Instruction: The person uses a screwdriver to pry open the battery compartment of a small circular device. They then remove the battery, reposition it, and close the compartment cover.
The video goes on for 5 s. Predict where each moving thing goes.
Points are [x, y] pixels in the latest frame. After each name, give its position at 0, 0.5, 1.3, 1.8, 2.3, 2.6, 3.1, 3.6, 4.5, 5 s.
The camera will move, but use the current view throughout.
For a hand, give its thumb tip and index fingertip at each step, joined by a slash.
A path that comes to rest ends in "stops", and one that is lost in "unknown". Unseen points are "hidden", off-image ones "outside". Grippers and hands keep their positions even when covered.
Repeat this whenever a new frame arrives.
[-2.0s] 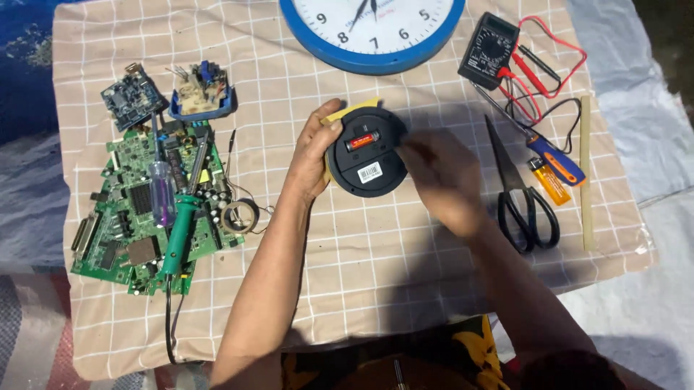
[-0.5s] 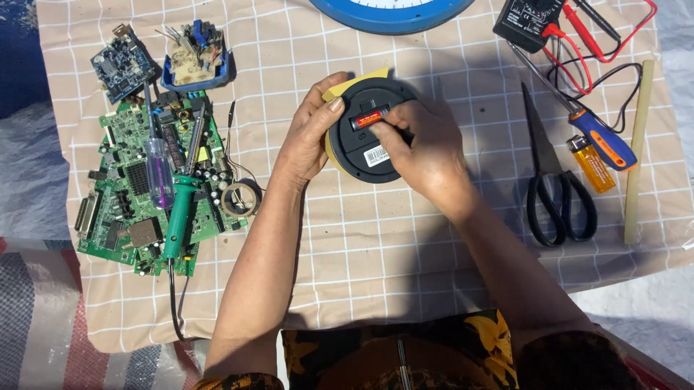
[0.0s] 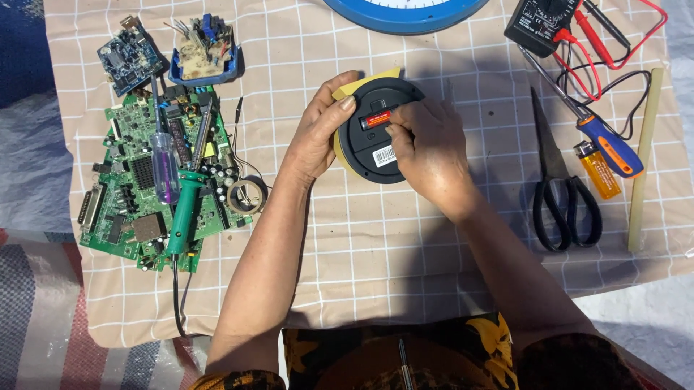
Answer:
black and orange screwdriver: hidden [455, 160] [455, 160] [455, 160] [455, 160] [455, 160] [455, 160] [455, 160] [458, 162] [520, 150]
right hand: [390, 123]/[390, 123] [371, 137]/[379, 140] [369, 140]/[374, 132] [371, 142]/[373, 130] [371, 142]/[373, 133] [369, 140]/[374, 144] [392, 125]/[398, 131] [395, 137]/[410, 143] [447, 178]/[454, 149] [515, 159]/[525, 136]

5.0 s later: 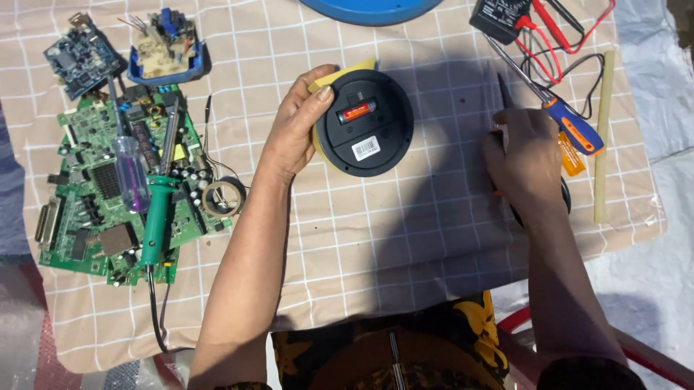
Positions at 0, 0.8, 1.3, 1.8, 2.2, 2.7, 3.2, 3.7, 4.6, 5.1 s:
left hand: [328, 94]/[334, 69] [319, 101]/[323, 78] [319, 102]/[322, 80] [320, 100]/[323, 78] [321, 100]/[324, 78] [327, 102]/[330, 78] stops
right hand: [490, 141]/[497, 119] [359, 124]/[370, 120] [366, 121]/[365, 116] [365, 121]/[365, 120] [363, 118]/[372, 119] [367, 122]/[376, 118] [372, 125]/[368, 118] [372, 123]/[374, 123] [364, 124]/[378, 121] [370, 130]/[371, 120]

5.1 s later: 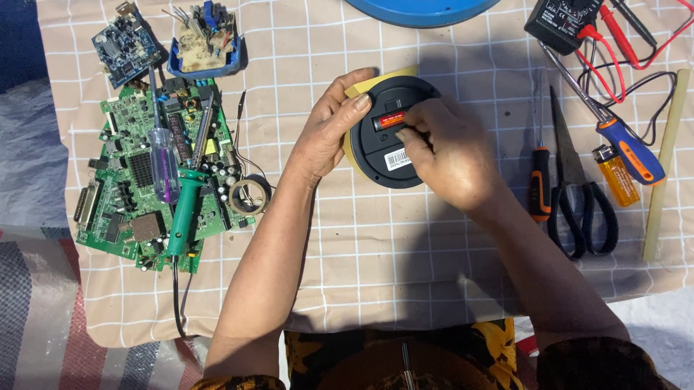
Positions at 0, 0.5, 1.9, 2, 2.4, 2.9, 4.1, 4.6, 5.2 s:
right hand: [409, 135]/[412, 125] [413, 129]/[415, 130] [404, 131]/[417, 127] [410, 130]/[417, 131] [411, 134]/[413, 121] [413, 133]/[414, 128] [383, 139]/[394, 139] [406, 130]/[403, 121] [409, 126]/[419, 132]

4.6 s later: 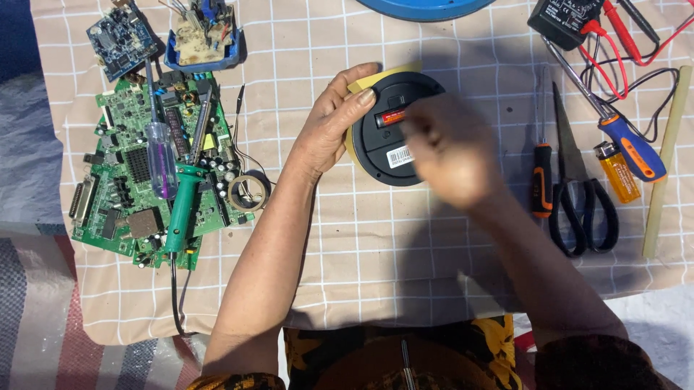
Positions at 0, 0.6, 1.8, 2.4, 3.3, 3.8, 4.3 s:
left hand: [370, 99]/[375, 67] [370, 98]/[377, 70] [371, 99]/[376, 71] [375, 120]/[368, 54] [373, 109]/[375, 63] stops
right hand: [410, 125]/[408, 115] [413, 121]/[424, 126] [412, 125]/[423, 126] [414, 124]/[426, 122] [418, 121]/[428, 117] [429, 125]/[423, 118] [423, 121]/[428, 126]

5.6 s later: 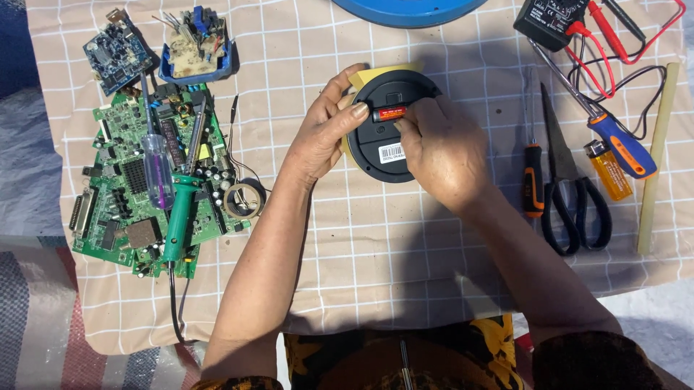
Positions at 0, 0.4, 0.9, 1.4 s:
right hand: [410, 120]/[414, 124] [404, 121]/[415, 124] [430, 115]/[422, 100] [409, 124]/[415, 123]

